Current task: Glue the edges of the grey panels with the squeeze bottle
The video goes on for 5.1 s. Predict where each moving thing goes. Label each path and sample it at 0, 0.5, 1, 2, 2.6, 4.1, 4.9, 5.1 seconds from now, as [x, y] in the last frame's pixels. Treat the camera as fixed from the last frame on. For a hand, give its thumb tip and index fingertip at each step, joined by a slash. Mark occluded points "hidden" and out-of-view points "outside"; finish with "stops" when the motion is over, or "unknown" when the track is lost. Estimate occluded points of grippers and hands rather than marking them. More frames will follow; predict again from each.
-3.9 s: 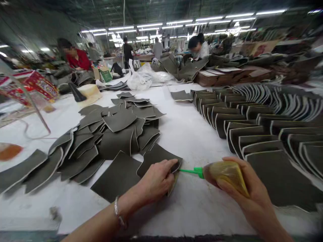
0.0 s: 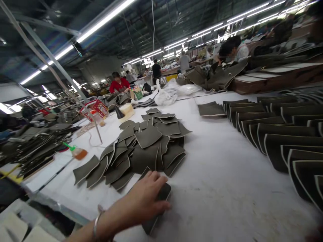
amber glue squeeze bottle with green nozzle: hidden hidden outside outside outside [276, 233] [276, 238] [273, 233]
grey panel with white edges: [155, 200] [163, 207] [186, 201] [185, 195] stops
left hand: [168, 206]/[170, 183] [159, 223]/[169, 222] [169, 182]/[179, 193] [201, 224]/[203, 207] [195, 199]/[211, 192] [201, 204]/[210, 193] [200, 205]/[210, 193] [199, 206]/[207, 192]

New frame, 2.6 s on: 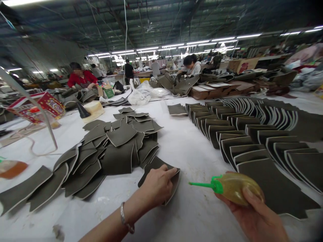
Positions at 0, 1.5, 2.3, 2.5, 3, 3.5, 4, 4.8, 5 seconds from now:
amber glue squeeze bottle with green nozzle: [236, 188] [214, 182] [214, 185] [213, 182] [211, 190] [212, 200] [214, 193] [214, 196] [215, 191]
right hand: [240, 186]/[232, 175] [208, 179]/[215, 167] [209, 180]/[214, 171] [207, 181]/[213, 171] [207, 189]/[211, 177] [208, 195]/[210, 180] [209, 192]/[213, 179] [210, 194]/[213, 181] [209, 191]/[214, 177]

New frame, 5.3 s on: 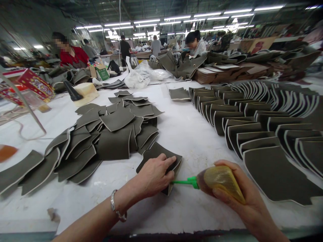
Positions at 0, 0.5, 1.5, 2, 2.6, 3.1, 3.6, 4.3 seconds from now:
amber glue squeeze bottle with green nozzle: [218, 183] [224, 168] [223, 172] [221, 176] [219, 194] [221, 178] [223, 175] [225, 171]
right hand: [215, 179]/[217, 164] [219, 170]/[226, 156] [217, 174]/[222, 159] [217, 175]/[223, 162] [217, 193]/[218, 176] [216, 177]/[221, 164] unknown

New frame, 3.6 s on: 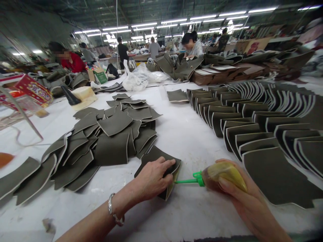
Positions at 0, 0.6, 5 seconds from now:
grey panel with white edges: [158, 169] [158, 170] [180, 99]
left hand: [168, 174]/[176, 162] [167, 175]/[177, 162] [162, 171]/[161, 147]

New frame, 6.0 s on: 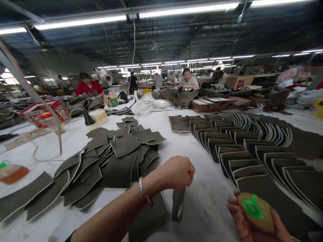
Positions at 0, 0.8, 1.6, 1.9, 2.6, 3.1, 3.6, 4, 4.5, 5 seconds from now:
amber glue squeeze bottle with green nozzle: hidden [255, 214] [252, 211] [243, 207] [222, 194] [223, 196] [223, 195] [223, 197] [224, 202] [222, 210]
grey panel with white edges: [178, 200] [177, 196] [168, 189] stops
left hand: [180, 177]/[188, 187] [191, 203]/[187, 187] [185, 203]/[181, 191] [177, 193]/[180, 191] [176, 192]/[182, 188] [178, 193]/[181, 193] [179, 194]/[182, 193] [179, 195]/[183, 190] [178, 195]/[183, 188] [178, 196]/[183, 186]

